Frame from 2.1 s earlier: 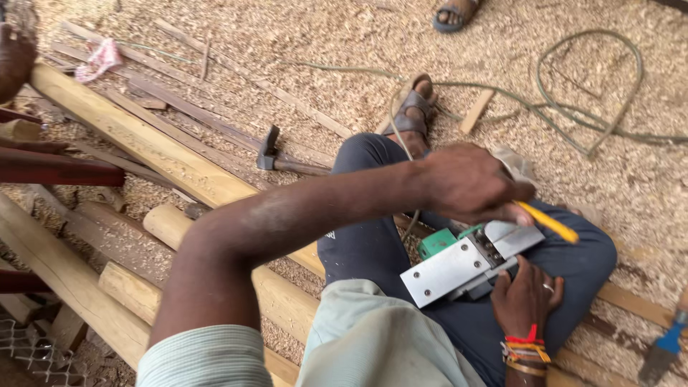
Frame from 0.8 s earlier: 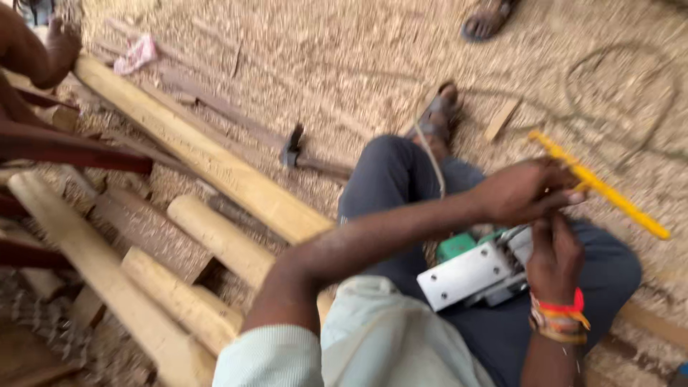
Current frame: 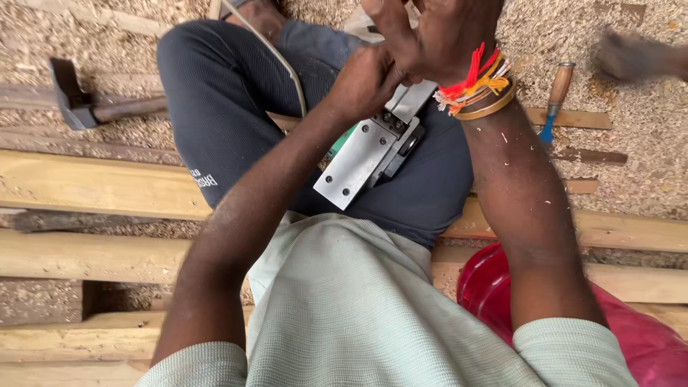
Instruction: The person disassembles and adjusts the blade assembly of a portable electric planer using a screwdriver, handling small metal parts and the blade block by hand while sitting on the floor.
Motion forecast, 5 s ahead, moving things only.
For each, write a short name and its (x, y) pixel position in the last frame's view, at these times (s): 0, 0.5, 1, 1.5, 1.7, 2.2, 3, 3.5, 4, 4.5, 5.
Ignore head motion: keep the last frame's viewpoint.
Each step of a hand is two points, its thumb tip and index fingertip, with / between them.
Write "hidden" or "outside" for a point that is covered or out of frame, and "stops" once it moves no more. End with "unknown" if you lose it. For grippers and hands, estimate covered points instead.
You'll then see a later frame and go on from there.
yellow T-handle socket wrench: (419, 49) (410, 64) (449, 53) (536, 25) (495, 33) (408, 29) (427, 7) (499, 34) (427, 78) (428, 76) (422, 74)
green and silver electric planer: (373, 145) (373, 145) (373, 145) (388, 136) (390, 136) (398, 163) (380, 148) (385, 143) (392, 136) (397, 133) (398, 132)
left hand: (415, 62)/(411, 68) (412, 75)/(406, 77) (417, 83)/(400, 86) (380, 108)/(391, 98) (382, 110)/(394, 99) (390, 134)/(409, 108) (375, 124)/(381, 104) (366, 117)/(375, 95) (381, 104)/(386, 93) (386, 104)/(392, 92) (389, 100)/(392, 89)
right hand: (391, 27)/(402, 32) (414, 32)/(422, 56) (486, 35)/(481, 45) (615, 56)/(592, 54) (513, 78)/(518, 91) (416, 139)/(419, 108) (472, 92)/outside (501, 94)/(528, 26) (450, 99)/(479, 48) (429, 100)/(461, 65) (421, 98)/(454, 77)

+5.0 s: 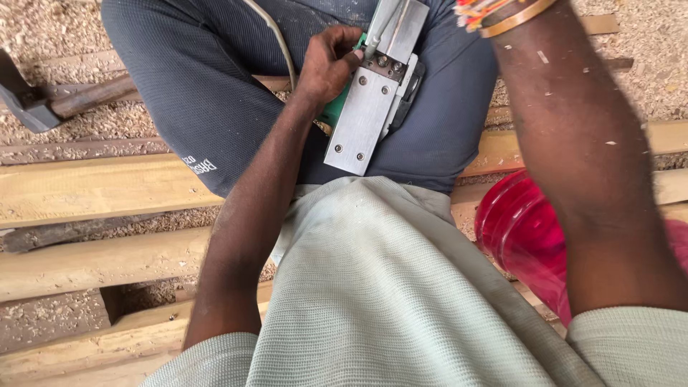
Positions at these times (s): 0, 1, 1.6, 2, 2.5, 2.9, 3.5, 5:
yellow T-handle socket wrench: (383, 16) (404, 18) outside outside outside outside outside outside
green and silver electric planer: (374, 88) (368, 127) (366, 105) stops
left hand: (359, 52)/(361, 38) (361, 86)/(369, 55) (367, 44)/(365, 29) (366, 65)/(354, 48) (364, 57)/(356, 46) (356, 58)/(353, 47) (374, 57)/(358, 19) (314, 19)/(330, 18)
right hand: (386, 48)/(422, 13) (415, 78)/outside outside (365, 4)/outside (363, 1)/outside outside outside outside

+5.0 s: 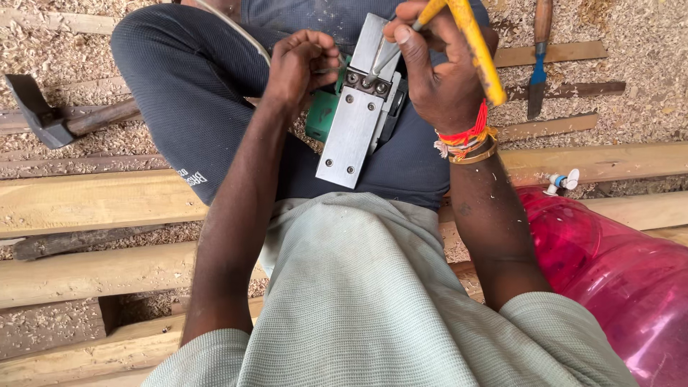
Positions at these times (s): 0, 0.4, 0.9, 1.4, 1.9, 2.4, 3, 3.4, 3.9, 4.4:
yellow T-handle socket wrench: (435, 11) (427, 11) (415, 29) (409, 38) (398, 48) (355, 64) (489, 51) (543, 58) (516, 56) (462, 51)
left hand: (314, 46)/(328, 45) (358, 79)/(372, 66) (364, 83)/(372, 72) (379, 83)/(379, 74) (379, 85)/(367, 66) (378, 87)/(367, 69) (364, 96)/(370, 90) (368, 90)/(346, 99) (368, 102)/(348, 85) (334, 72)/(348, 77)
right hand: (399, 26)/(401, 13) (390, 27)/(396, 17) (380, 34)/(392, 28) (387, 51)/(388, 35) (383, 57)/(387, 45) (380, 68)/(382, 54) (470, 72)/(448, 71) (525, 71)/(500, 71) (500, 74)/(482, 65) (453, 65)/(430, 63)

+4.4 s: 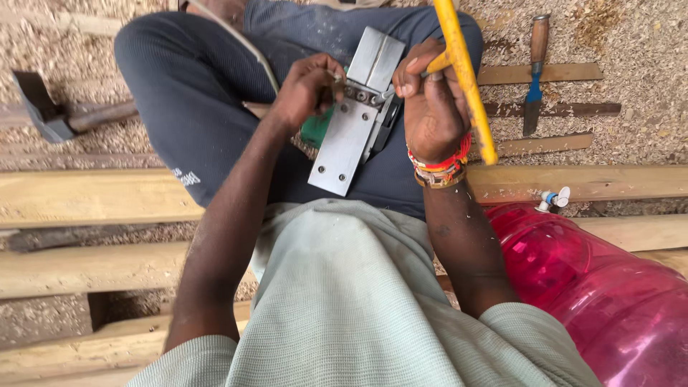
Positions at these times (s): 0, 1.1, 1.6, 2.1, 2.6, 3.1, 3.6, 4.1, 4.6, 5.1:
yellow T-handle socket wrench: (446, 60) (408, 56) (412, 69) (423, 50) (477, 79) (513, 79) (540, 46) (487, 70) (497, 48) (497, 48)
dark blade clamp plate with three bolts: (361, 96) (361, 96) (361, 96) (361, 96) (361, 96) (361, 96) (361, 96) (361, 95) (364, 94) (366, 74)
left hand: (329, 76)/(342, 82) (396, 101)/(384, 70) (382, 100)/(374, 80) (368, 98)/(372, 88) (363, 108)/(368, 98) (379, 104)/(361, 106) (318, 79)/(327, 77) (335, 91)/(330, 86) (345, 87)/(332, 94) (341, 69)/(333, 71)
right hand: (438, 72)/(416, 70) (399, 68)/(405, 44) (405, 61)/(404, 52) (402, 77)/(393, 46) (459, 93)/(449, 69) (503, 99)/(497, 66) (525, 72)/(525, 56) (480, 92)/(484, 80) (378, 132)/(383, 109) (374, 94)/(385, 78)

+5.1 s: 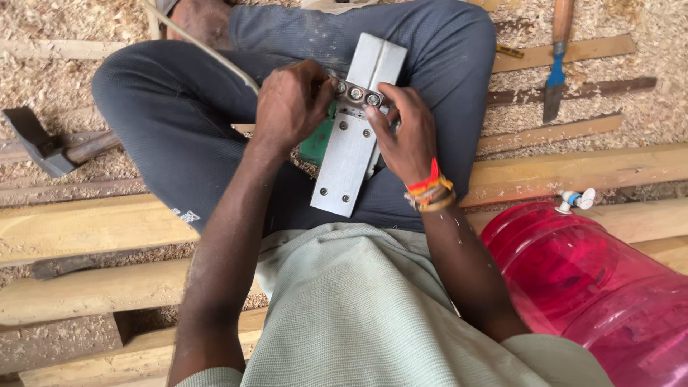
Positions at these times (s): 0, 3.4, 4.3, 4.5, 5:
dark blade clamp plate with three bolts: (357, 94) (490, 37) stops
left hand: (331, 82)/(323, 84) (333, 18)/(325, 13) (314, 13)/(312, 2) (314, 14)/(314, 8) (304, 6)/(304, 7)
right hand: (368, 109)/(380, 87) (355, 16)/(349, 17) (349, 13)/(349, 10) (351, 17)/(351, 12) (356, 10)/(357, 3)

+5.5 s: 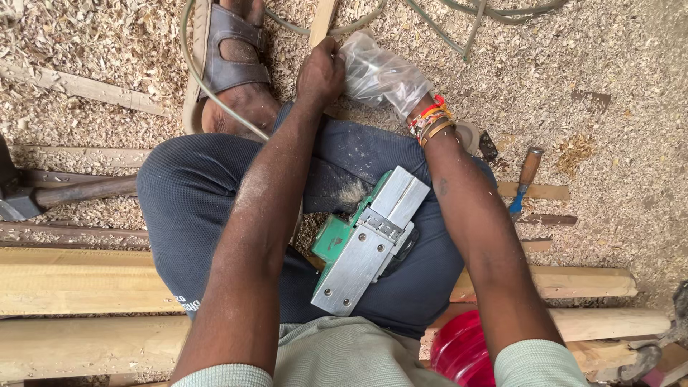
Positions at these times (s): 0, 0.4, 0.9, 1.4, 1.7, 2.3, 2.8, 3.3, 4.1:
green and silver electric planer: (368, 241) (368, 241) (368, 241) (368, 241) (368, 241) (368, 241) (368, 241) (368, 241) (376, 228)
clear plastic bag of parts: (382, 73) (386, 64) (378, 67) (372, 75) (371, 96) stops
slotted metal planer blade: hidden hidden hidden (432, 89) (458, 109) (463, 197) (445, 272) (448, 290) (401, 259)
left hand: (341, 55)/(340, 57) (343, 56)/(342, 59) (324, 46)/(322, 47) (316, 46)/(311, 37) (342, 46)/(342, 38) (426, 206)/(424, 207) (407, 260)/(410, 274) (430, 312)/(437, 291) (375, 271)/(384, 260)
right hand: (372, 73)/(365, 62) (391, 67)/(393, 63) (412, 67)/(414, 63) (446, 84)/(445, 71) (482, 108)/(486, 94) (452, 216)/(490, 182) (469, 283)/(478, 256) (475, 287)/(464, 279) (420, 248)/(426, 242)

